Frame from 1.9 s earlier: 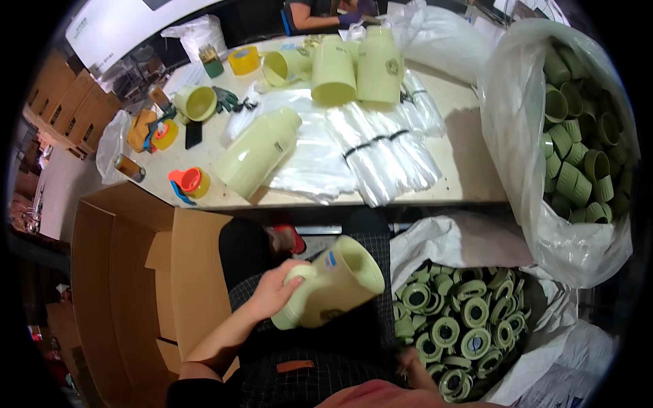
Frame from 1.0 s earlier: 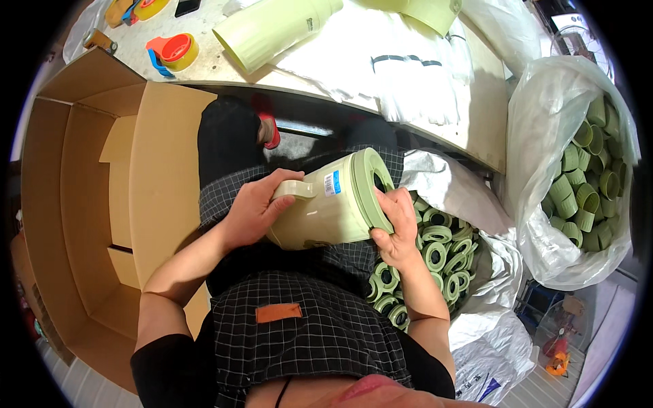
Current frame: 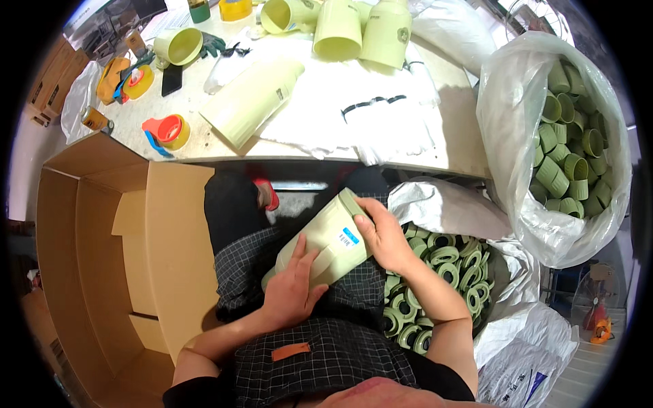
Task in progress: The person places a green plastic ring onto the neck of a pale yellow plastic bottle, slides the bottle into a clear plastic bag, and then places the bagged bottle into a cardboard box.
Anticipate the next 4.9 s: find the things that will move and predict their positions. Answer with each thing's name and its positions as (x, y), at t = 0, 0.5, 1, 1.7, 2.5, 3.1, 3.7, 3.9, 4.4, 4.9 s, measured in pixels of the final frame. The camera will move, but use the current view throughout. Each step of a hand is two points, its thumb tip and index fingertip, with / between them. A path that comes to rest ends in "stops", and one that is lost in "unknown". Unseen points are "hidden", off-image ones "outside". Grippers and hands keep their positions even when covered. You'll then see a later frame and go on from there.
pale yellow bottle with green cap: (324, 245) (336, 240) (328, 244) (325, 239) (323, 253) (234, 205) (191, 374) (180, 374) hidden hidden
green plastic ring: (358, 212) (374, 225) (365, 227) (361, 223) (345, 208) (214, 152) hidden hidden hidden hidden
clear plastic bag: hidden hidden (298, 115) (337, 131) (343, 195) (225, 185) (188, 372) (178, 371) hidden hidden
pale yellow plastic bottle: (252, 102) (252, 102) (252, 102) (252, 102) (252, 102) (252, 102) (252, 102) (252, 102) (244, 166) (301, 227)
left hand: (318, 287)/(315, 253) (318, 293)/(337, 281) (311, 102)/(307, 106) (343, 106)/(346, 117) (323, 239)/(323, 223) (229, 262)/(193, 246) (178, 345)/(178, 343) (176, 349)/(165, 336) (215, 205)/(230, 189) (255, 215)/(258, 209)
right hand: (357, 218)/(356, 197) (375, 207)/(371, 188) (360, 211)/(355, 189) (354, 167)/(353, 163) (379, 227)/(380, 220) (275, 282)/(275, 244) (268, 245)/(264, 225) (252, 197)/(264, 161) (285, 209)/(291, 190) (381, 245)/(381, 242)

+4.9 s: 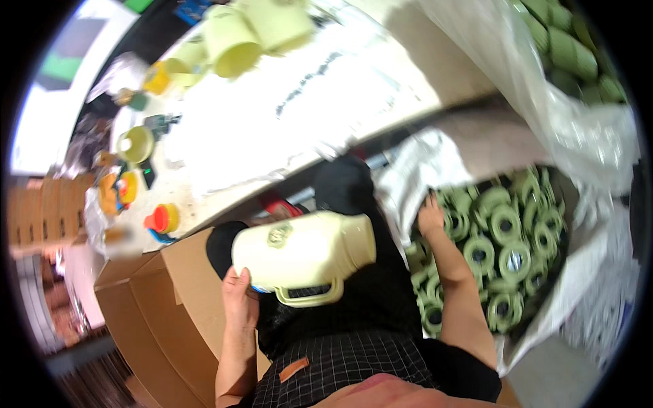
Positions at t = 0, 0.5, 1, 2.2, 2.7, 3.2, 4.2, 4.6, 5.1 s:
pale yellow plastic bottle: (301, 252) (307, 240) (265, 275) (264, 256) (257, 255) (274, 236) (316, 272) (287, 297) (299, 282)
green ribbed cup cap: hidden (440, 223) (331, 280) (343, 245) (357, 259) (352, 282) (289, 316) (274, 327) (274, 318)
green plastic ring: hidden hidden hidden hidden hidden hidden (448, 212) (332, 251) (343, 231)
left hand: (244, 267)/(248, 259) (246, 256)/(255, 247) (223, 285)/(227, 278) (219, 257)/(230, 252) (215, 311)/(216, 295) (219, 255)/(233, 231) (290, 277)/(289, 253) (279, 289)/(280, 266) (326, 311)/(308, 281)
right hand: (422, 213)/(423, 209) (454, 216)/(446, 207) (345, 263)/(336, 225) (362, 239)/(363, 194) (377, 229)/(352, 215) (343, 293)/(360, 256) (444, 225)/(449, 209) (341, 300)/(323, 260) (341, 255)/(339, 225)

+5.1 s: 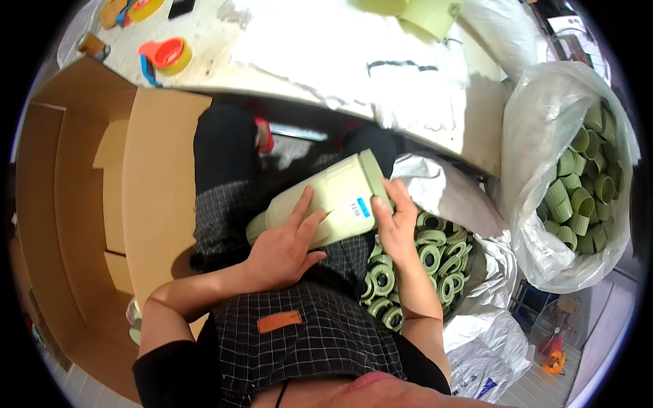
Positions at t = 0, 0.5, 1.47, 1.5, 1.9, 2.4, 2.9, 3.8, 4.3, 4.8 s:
pale yellow plastic bottle: (321, 206) (327, 212) (335, 199) (334, 198) (337, 192) (335, 202) (333, 198) (130, 287) hidden hidden
green ribbed cup cap: (257, 231) (263, 226) (277, 215) (275, 215) (279, 213) (276, 226) (168, 277) (115, 303) hidden hidden
green plastic ring: (377, 186) (368, 200) (378, 196) (377, 195) (370, 185) (368, 189) (354, 183) hidden hidden hidden
clear plastic bag: hidden hidden (320, 44) (320, 44) (333, 51) (362, 88) (354, 158) (139, 279) hidden hidden
pale yellow plastic bottle: outside outside outside outside outside outside outside outside outside (314, 57)
left hand: (313, 247)/(317, 209) (291, 218)/(293, 192) (349, 61)/(345, 58) (342, 59)/(337, 56) (338, 33)/(339, 44) (348, 112)/(343, 126) (305, 212)/(309, 174) (132, 286)/(130, 277) (119, 237)/(112, 217) (261, 115)/(277, 100)
right hand: (370, 203)/(377, 179) (428, 196)/(402, 164) (373, 168)/(359, 156) (369, 167)/(357, 155) (364, 138)/(362, 130) (385, 150)/(392, 152) (361, 205)/(363, 193) (276, 226)/(267, 194) (390, 23)/(413, 3) (344, 44)/(338, 27)

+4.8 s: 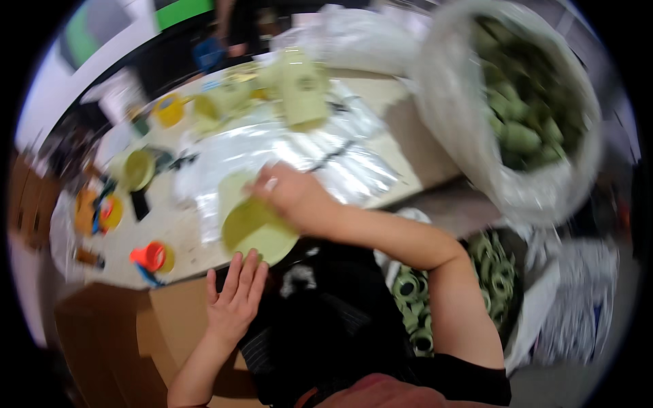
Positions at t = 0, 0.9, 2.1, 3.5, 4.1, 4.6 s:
pale yellow plastic bottle: (255, 219) (272, 259) (313, 288) (342, 298) (325, 308) (334, 324)
green ribbed cup cap: hidden (524, 152) (399, 267) (316, 346) (301, 363) hidden
green plastic ring: hidden hidden hidden (412, 340) (389, 279) (360, 287)
left hand: (248, 284)/(251, 269) (219, 292)/(222, 280) (258, 322)/(262, 311) (314, 308)/(312, 293) (295, 324)/(290, 307) (309, 333)/(308, 312)
right hand: (266, 198)/(254, 187) (509, 157)/(525, 144) (409, 268)/(387, 240) (416, 328)/(420, 321) (390, 280)/(396, 262) (372, 326)/(357, 291)

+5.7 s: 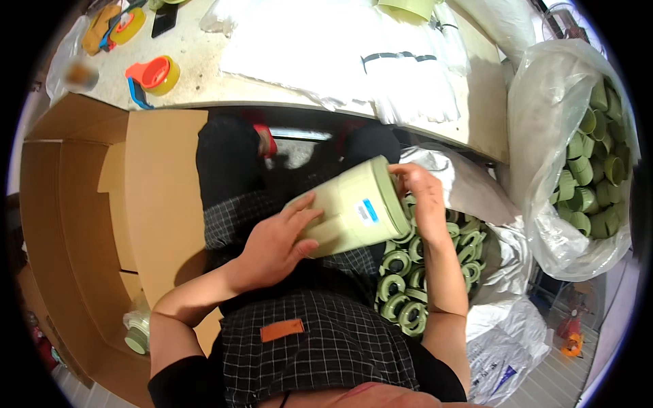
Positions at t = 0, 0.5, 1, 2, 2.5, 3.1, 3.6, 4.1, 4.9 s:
pale yellow plastic bottle: (342, 212) (337, 213) (342, 207) (298, 170) (101, 295) (114, 318) hidden hidden hidden
green ribbed cup cap: hidden (286, 219) (288, 225) (268, 236) (93, 331) (107, 332) hidden hidden hidden
green plastic ring: (391, 197) (381, 210) (379, 199) (330, 116) (110, 259) hidden hidden hidden hidden
clear plastic bag: hidden (310, 56) (376, 98) (315, 140) (102, 285) (115, 312) hidden hidden hidden
pale yellow plastic bottle: (406, 9) (406, 9) (406, 9) (406, 9) (406, 9) (406, 9) outside (338, 229) (332, 165)
left hand: (317, 248)/(325, 212) (318, 47)/(314, 50) (371, 101)/(373, 117) (263, 225)/(253, 196) (102, 291)/(99, 275) (114, 242)/(103, 226) (188, 155)/(189, 134) (295, 213)/(303, 196) (265, 156)/(279, 148)
right hand: (397, 177)/(390, 159) (382, 183)/(374, 157) (390, 134)/(392, 134) (310, 231)/(315, 200) (246, 259)/(225, 243) (332, 111)/(339, 93) (403, 6)/(401, 1) (524, 155)/(543, 153) (541, 197)/(549, 191)

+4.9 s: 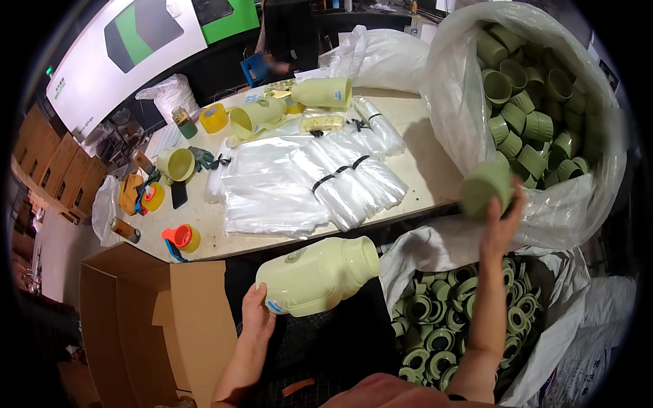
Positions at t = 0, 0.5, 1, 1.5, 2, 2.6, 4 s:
pale yellow plastic bottle: (314, 276) (295, 300) (299, 274) (301, 264) (332, 307) (324, 304) (323, 306)
green ribbed cup cap: (486, 189) (359, 303) (364, 300) (345, 324) (298, 347) (294, 345) (285, 344)
left hand: (265, 281)/(275, 275) (255, 284)/(264, 280) (257, 294)/(259, 293) (256, 264)/(272, 252) (305, 305)/(308, 291) (294, 305)/(294, 292) (292, 305)/(296, 294)
right hand: (497, 196)/(507, 182) (373, 306)/(372, 259) (370, 273)/(347, 270) (360, 310)/(343, 299) (394, 362)/(414, 354) (390, 390)/(395, 379) (370, 304)/(383, 287)

